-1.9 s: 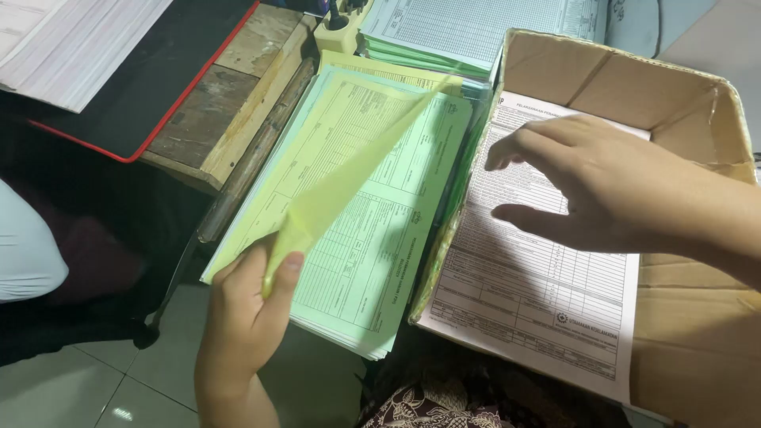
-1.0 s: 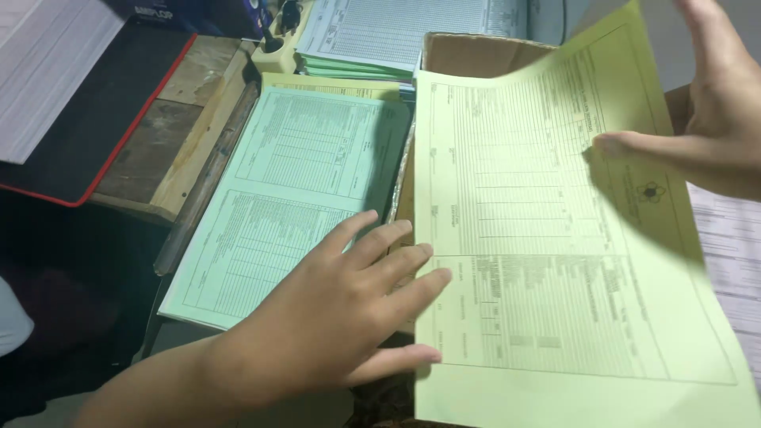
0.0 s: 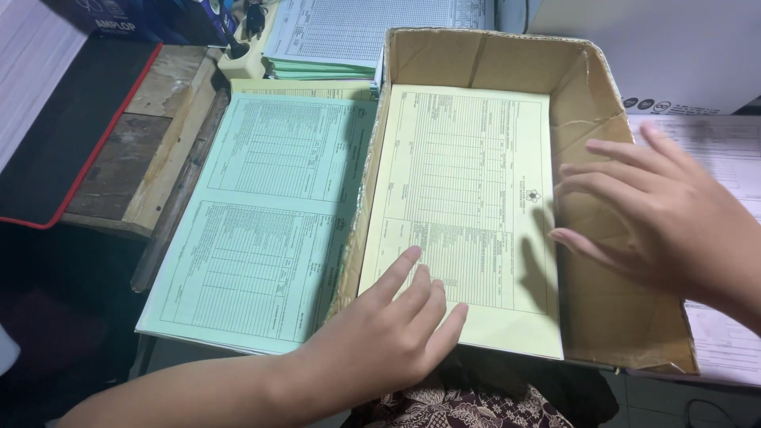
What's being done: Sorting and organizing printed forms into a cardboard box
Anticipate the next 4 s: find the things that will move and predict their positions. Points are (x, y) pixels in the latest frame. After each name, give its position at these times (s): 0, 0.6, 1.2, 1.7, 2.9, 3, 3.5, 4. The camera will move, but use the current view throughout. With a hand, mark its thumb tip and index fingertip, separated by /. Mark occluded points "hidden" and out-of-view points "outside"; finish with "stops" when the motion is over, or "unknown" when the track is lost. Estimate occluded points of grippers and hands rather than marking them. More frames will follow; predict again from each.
open cardboard box: (505, 202) (505, 202) (497, 190) (495, 194) stops
left hand: (426, 312)/(460, 307) (381, 335)/(339, 276) (377, 314)/(347, 275) (406, 368)/(371, 249) (424, 332)/(464, 303) (414, 326)/(461, 300) (377, 68)/(384, 71) (374, 130)/(368, 110)
right hand: (559, 250)/(561, 197) (577, 376)/(658, 264) (562, 340)/(581, 271) (576, 383)/(588, 266) (515, 345)/(514, 302) (525, 344)/(520, 293) (683, 131)/(668, 114) (594, 186)/(575, 157)

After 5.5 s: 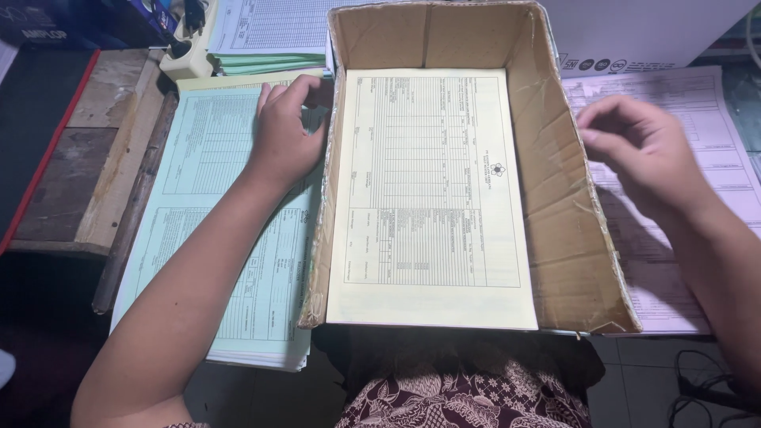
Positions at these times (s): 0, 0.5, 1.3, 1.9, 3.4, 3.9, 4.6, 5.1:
smudged pink form: (660, 208) (671, 215) (678, 212) (673, 211) (704, 213) (505, 181) (435, 203) (425, 194)
left hand: (339, 114)/(328, 98) (326, 106)/(326, 101) (329, 106)/(326, 102) (328, 109)/(326, 103) (319, 86)/(327, 98) (335, 105)/(328, 86) stops
right hand: (584, 137)/(583, 130) (601, 184)/(619, 186) (589, 161)/(625, 195) (589, 157)/(639, 191) (687, 129)/(686, 166) (388, 135)/(431, 164) (398, 217)/(409, 176) (461, 334)/(420, 267)

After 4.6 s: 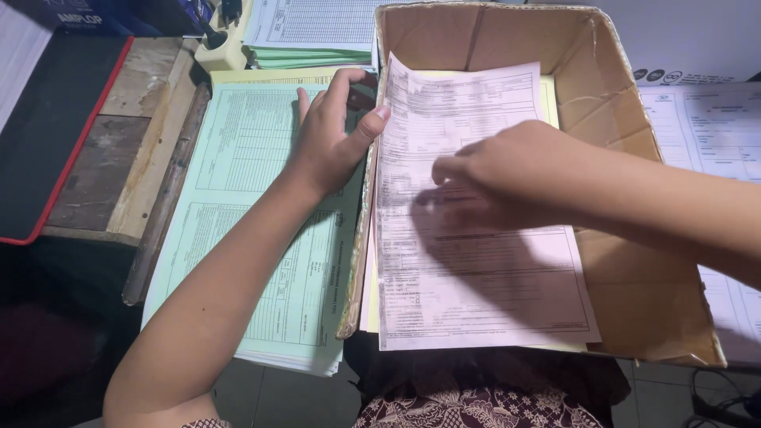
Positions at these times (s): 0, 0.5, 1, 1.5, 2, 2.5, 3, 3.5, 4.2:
smudged pink form: (478, 214) (469, 204) (467, 201) (468, 202) (468, 194) stops
green two-panel form: (238, 196) (238, 196) (238, 196) (238, 196) (238, 196) (255, 213) (241, 187) (312, 216) (517, 213)
left hand: (383, 111)/(371, 88) (382, 113)/(370, 89) (384, 113)/(372, 92) (403, 116)/(375, 76) (310, 304)/(272, 225) (311, 337)/(285, 256) (196, 278)/(192, 262) (334, 352)/(310, 317) (450, 344)/(449, 343)
right hand: (440, 226)/(451, 183) (497, 350)/(461, 280) (493, 355)/(467, 275) (544, 360)/(563, 294) (540, 348)/(533, 292) (544, 361)/(532, 294) (389, 216)/(328, 137) (339, 125)/(352, 150) (590, 155)/(579, 112)

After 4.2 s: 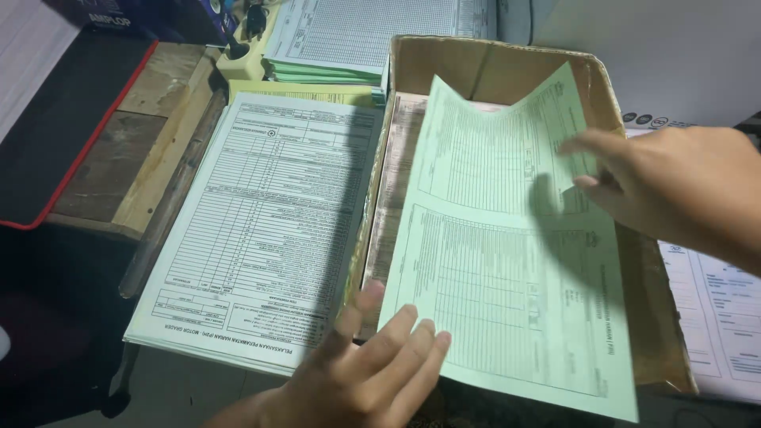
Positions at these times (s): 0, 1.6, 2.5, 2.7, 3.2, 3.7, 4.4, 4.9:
green two-panel form: (511, 232) (652, 307) stops
pink four-panel form: (719, 309) (719, 309) (719, 309) (719, 309) (719, 309) outside outside outside
left hand: (442, 350)/(441, 349) (377, 368)/(333, 267) (458, 336)/(478, 200) (601, 330)/(649, 227) (721, 291)/(660, 257) (647, 244)/(620, 217) (645, 227)/(671, 206) (657, 219)/(674, 208)
right hand: (581, 184)/(572, 145) (726, 368)/(714, 256) outside/(660, 304) (668, 255)/(659, 218) (614, 273)/(619, 195) (661, 267)/(649, 238) (706, 254)/(679, 257) (697, 248)/(674, 253)

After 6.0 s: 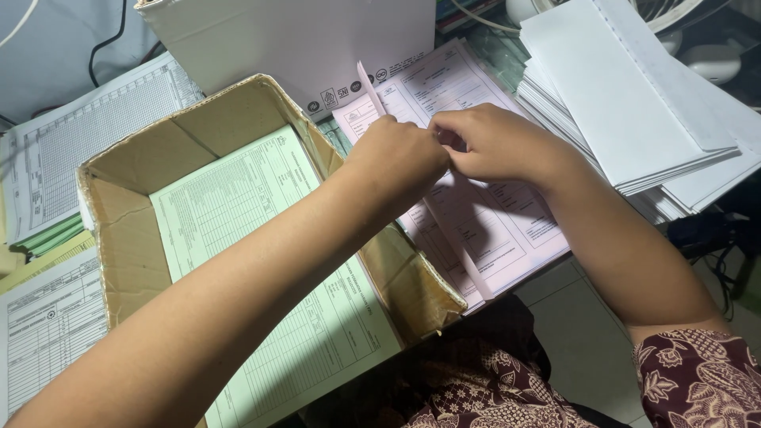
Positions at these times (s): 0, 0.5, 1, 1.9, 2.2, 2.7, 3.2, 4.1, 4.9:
pink four-panel form: (464, 184) (463, 185) (455, 186) (354, 194) (254, 248) (170, 228) (213, 210) (291, 241) (287, 254)
left hand: (410, 169)/(419, 171) (411, 162)/(416, 166) (401, 178)/(402, 176) (217, 208)/(219, 212) (73, 257)/(57, 269) (24, 261)/outside (96, 252)/(71, 254) (103, 282)/(125, 284) (315, 422)/(306, 361)
right hand: (446, 150)/(441, 155) (437, 159)/(441, 154) (437, 154)/(434, 150) (425, 131)/(423, 91) (337, 148)/(336, 126) (267, 212)/(245, 155) (269, 135)/(264, 137) (279, 169)/(285, 167) (282, 166)/(286, 173)

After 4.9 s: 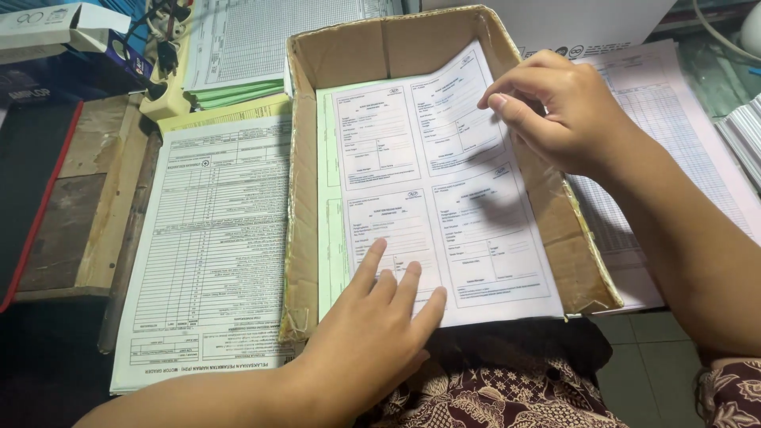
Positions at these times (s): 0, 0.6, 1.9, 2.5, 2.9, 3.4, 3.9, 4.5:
pink four-panel form: (434, 190) (410, 190) stops
left hand: (424, 348)/(439, 290) (394, 311)/(384, 297) (287, 120)/(289, 110) (299, 128)/(297, 118) (339, 217)/(314, 141) (342, 340)/(351, 240) (344, 316)/(357, 253) (346, 339)/(347, 257)
right hand: (498, 100)/(487, 109) (507, 88)/(487, 92) (522, 71)/(506, 53) (503, 73)/(508, 53) (498, 305)/(461, 209) (499, 340)/(459, 247) (469, 330)/(445, 261) (466, 332)/(445, 265)

